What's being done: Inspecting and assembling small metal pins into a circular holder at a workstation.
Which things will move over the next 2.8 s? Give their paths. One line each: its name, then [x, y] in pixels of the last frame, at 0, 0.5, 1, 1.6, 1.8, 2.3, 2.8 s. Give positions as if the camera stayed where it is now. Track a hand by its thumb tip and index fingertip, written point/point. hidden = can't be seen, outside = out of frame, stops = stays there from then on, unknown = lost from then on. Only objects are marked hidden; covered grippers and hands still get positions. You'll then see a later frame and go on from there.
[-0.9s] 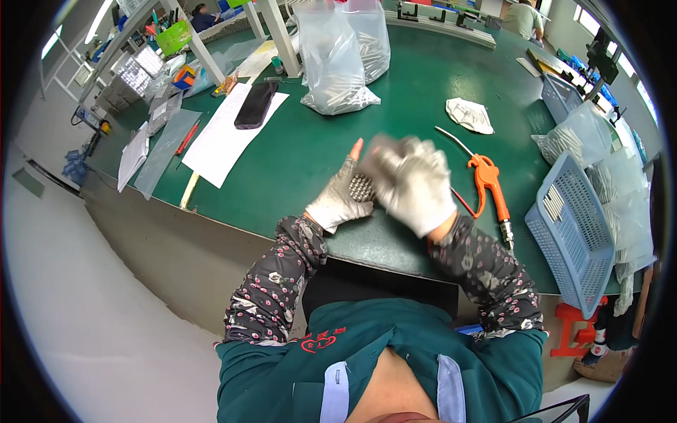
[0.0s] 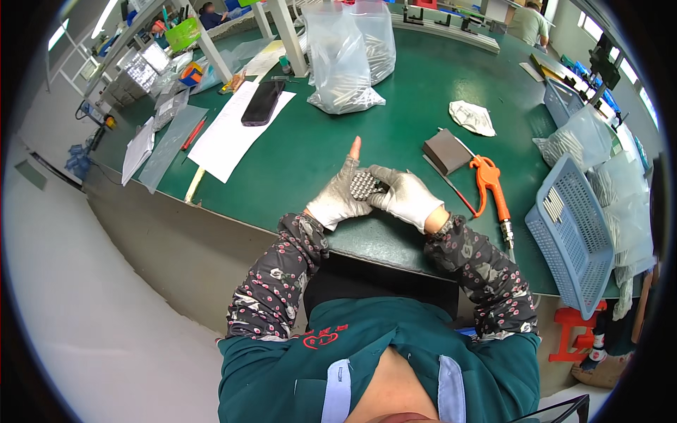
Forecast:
left hand: [373, 210]/[356, 141] [367, 220]/[360, 159] [366, 216]/[361, 159] [370, 213]/[370, 163] stops

